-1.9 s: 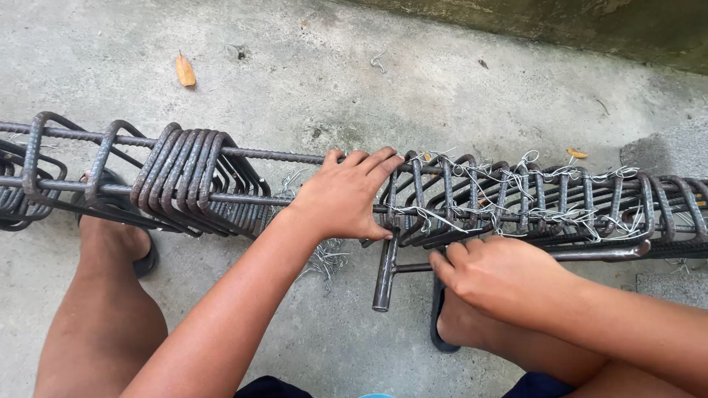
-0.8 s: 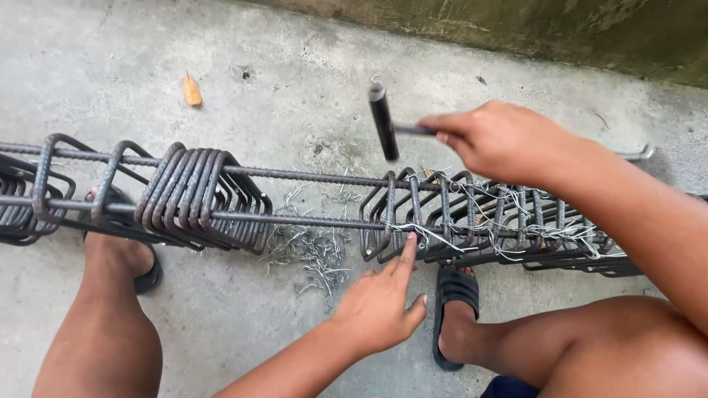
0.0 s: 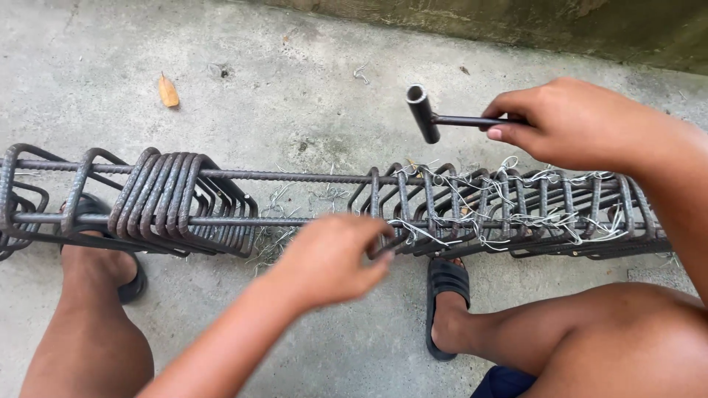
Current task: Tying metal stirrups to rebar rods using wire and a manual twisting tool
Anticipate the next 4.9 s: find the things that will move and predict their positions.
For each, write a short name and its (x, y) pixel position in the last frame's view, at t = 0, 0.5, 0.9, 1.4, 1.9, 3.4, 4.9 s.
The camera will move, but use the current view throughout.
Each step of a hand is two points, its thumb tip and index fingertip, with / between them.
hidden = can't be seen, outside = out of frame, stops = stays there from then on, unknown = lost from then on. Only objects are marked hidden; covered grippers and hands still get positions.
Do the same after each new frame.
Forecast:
T-shaped metal twisting tool: (465, 121) (512, 153) (501, 151) (527, 231) (529, 239) (518, 223) (486, 204)
left hand: (383, 249)/(384, 242) (372, 249)/(377, 166) (378, 240)/(369, 163) (375, 242)/(368, 167) (374, 240)/(370, 165) (373, 239)/(370, 164) (374, 241)/(373, 170)
right hand: (502, 132)/(496, 126) (554, 167)/(549, 166) (536, 161)/(543, 163) (529, 240)/(575, 235) (528, 260)/(563, 244) (514, 243)/(551, 215) (486, 218)/(501, 205)

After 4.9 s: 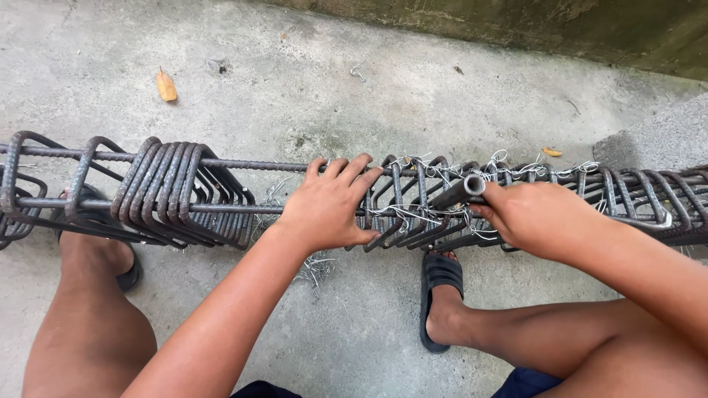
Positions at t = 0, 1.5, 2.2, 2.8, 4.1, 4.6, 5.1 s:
T-shaped metal twisting tool: (482, 199) (484, 204) (489, 194) (559, 152) (518, 174) (521, 180) (520, 182)
left hand: (374, 235)/(373, 166) (377, 236)/(374, 163) (376, 236)/(375, 159) (376, 234)/(375, 162) (411, 213)/(372, 164) stops
right hand: (482, 212)/(497, 199) (476, 214)/(507, 212) (483, 203)/(505, 204) (548, 157)/(564, 164) (514, 185)/(536, 193) (520, 191)/(536, 194) (518, 195)/(537, 199)

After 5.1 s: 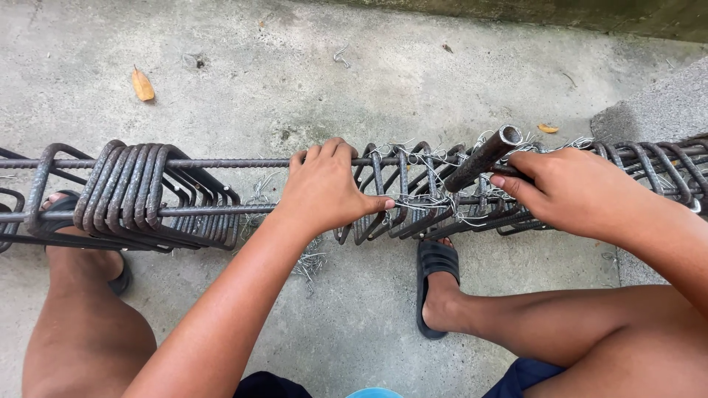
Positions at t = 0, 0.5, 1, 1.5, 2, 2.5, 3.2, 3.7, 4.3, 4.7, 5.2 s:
T-shaped metal twisting tool: (504, 169) (502, 165) (478, 170) (464, 192) (486, 160) (477, 170) (436, 205) (443, 208) (442, 206) (439, 216) (447, 196)
left hand: (391, 204)/(347, 160) (389, 197)/(349, 160) (388, 196)/(355, 159) (388, 195)/(355, 160) (388, 196)/(354, 160) (391, 206)/(357, 156) (366, 227)/(360, 157) stops
right hand: (503, 183)/(523, 186) (498, 179)/(517, 181) (474, 185)/(489, 186) (468, 199)/(475, 208) (479, 172)/(493, 194) (473, 182)/(491, 198) (437, 216)/(450, 208) (444, 213)/(458, 199) (451, 213)/(456, 200) (448, 218)/(458, 208) (452, 206)/(467, 201)

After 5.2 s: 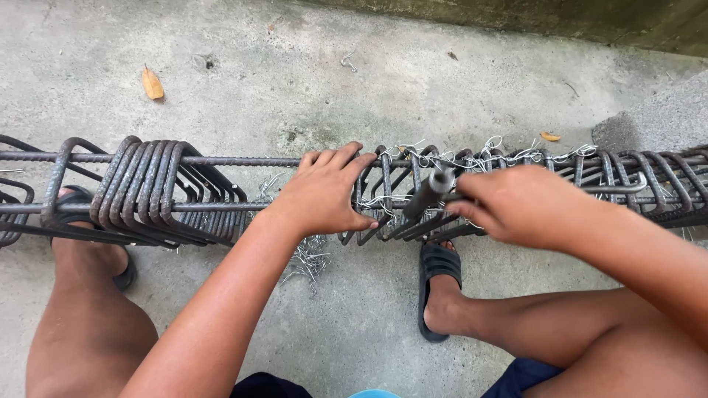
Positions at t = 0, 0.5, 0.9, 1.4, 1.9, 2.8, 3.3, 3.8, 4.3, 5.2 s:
T-shaped metal twisting tool: (454, 197) (466, 146) (456, 142) (399, 114) (406, 136) (399, 292) (402, 295) (405, 279) (403, 272) (427, 95)
left hand: (375, 227)/(369, 156) (374, 233)/(370, 149) (347, 242)/(339, 242) (367, 241)/(367, 234) (370, 236)/(377, 239) (365, 240)/(365, 227) (365, 241)/(367, 227) (367, 240)/(367, 229) stops
right hand: (458, 207)/(473, 202) (472, 157)/(497, 152) (467, 152)/(496, 154) (417, 123)/(409, 106) (416, 144)/(409, 136) (433, 296)/(427, 280) (431, 300)/(436, 283) (425, 282)/(439, 273) (435, 267)/(434, 262) (441, 114)/(432, 109)

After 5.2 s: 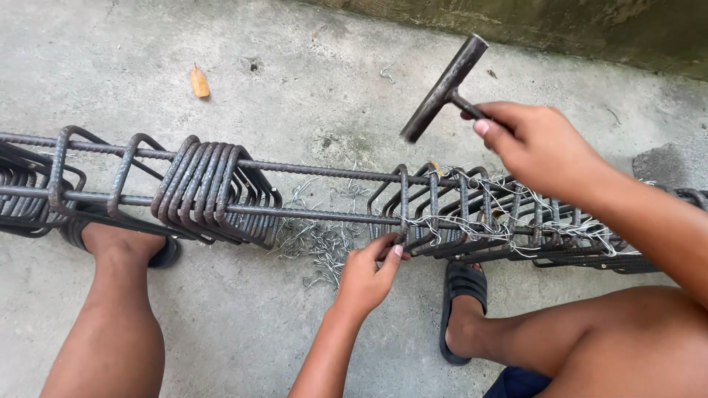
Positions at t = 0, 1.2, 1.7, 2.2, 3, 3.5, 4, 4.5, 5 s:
T-shaped metal twisting tool: (469, 108) (510, 121) (529, 127) (529, 141) (449, 323) (476, 294) (489, 332) (485, 314) (485, 302)
left hand: (398, 250)/(398, 238) (97, 228)/(111, 207) (86, 208)/(109, 195) (84, 205)/(109, 191) (96, 212)/(121, 196) (78, 214)/(111, 204) (107, 194)/(135, 171) (128, 196)/(138, 191) (87, 194)/(125, 168)
right hand: (483, 128)/(473, 122) (525, 138)/(513, 138) (542, 140)/(538, 143) (542, 154)/(542, 151) (469, 325)/(488, 319) (497, 305)/(510, 300) (519, 344)/(539, 340) (509, 322)/(531, 321) (512, 310)/(528, 303)

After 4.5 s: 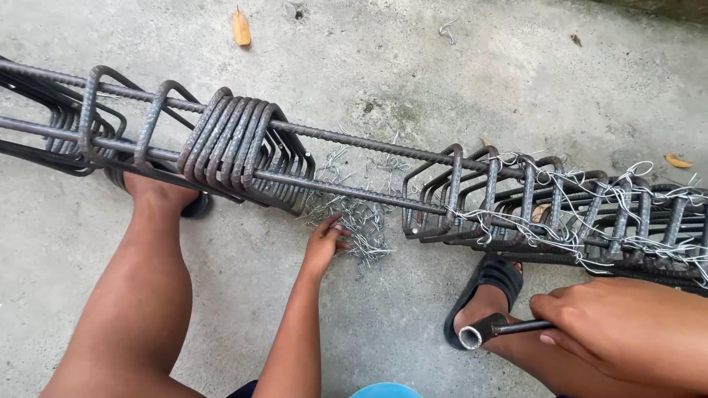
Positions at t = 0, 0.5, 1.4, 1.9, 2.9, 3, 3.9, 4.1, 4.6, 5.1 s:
T-shaped metal twisting tool: (520, 326) (522, 313) (545, 298) (547, 293) (554, 291) (555, 281) (562, 277) (559, 275) (564, 271) (567, 267)
tangled bunch of tie wires: (356, 223) (358, 227) (357, 249) (356, 255) (364, 259) (355, 265) (349, 264) (349, 268) (343, 268) (337, 264)
left hand: (170, 149)/(181, 144) (134, 143)/(169, 120) (107, 154)/(148, 135) (103, 154)/(146, 128) (115, 150)/(147, 121) (114, 153)/(150, 126) (87, 164)/(142, 123) (66, 179)/(135, 126) (73, 170)/(126, 123) (67, 173)/(133, 120)
right hand: (547, 341)/(574, 345) (553, 328)/(574, 324) (581, 335)/(590, 307) (585, 334)/(594, 304) (584, 326)/(608, 310) (584, 322)/(612, 309) (595, 313)/(616, 297) (593, 310)/(613, 295) (594, 304)/(613, 288) (602, 291)/(616, 287)

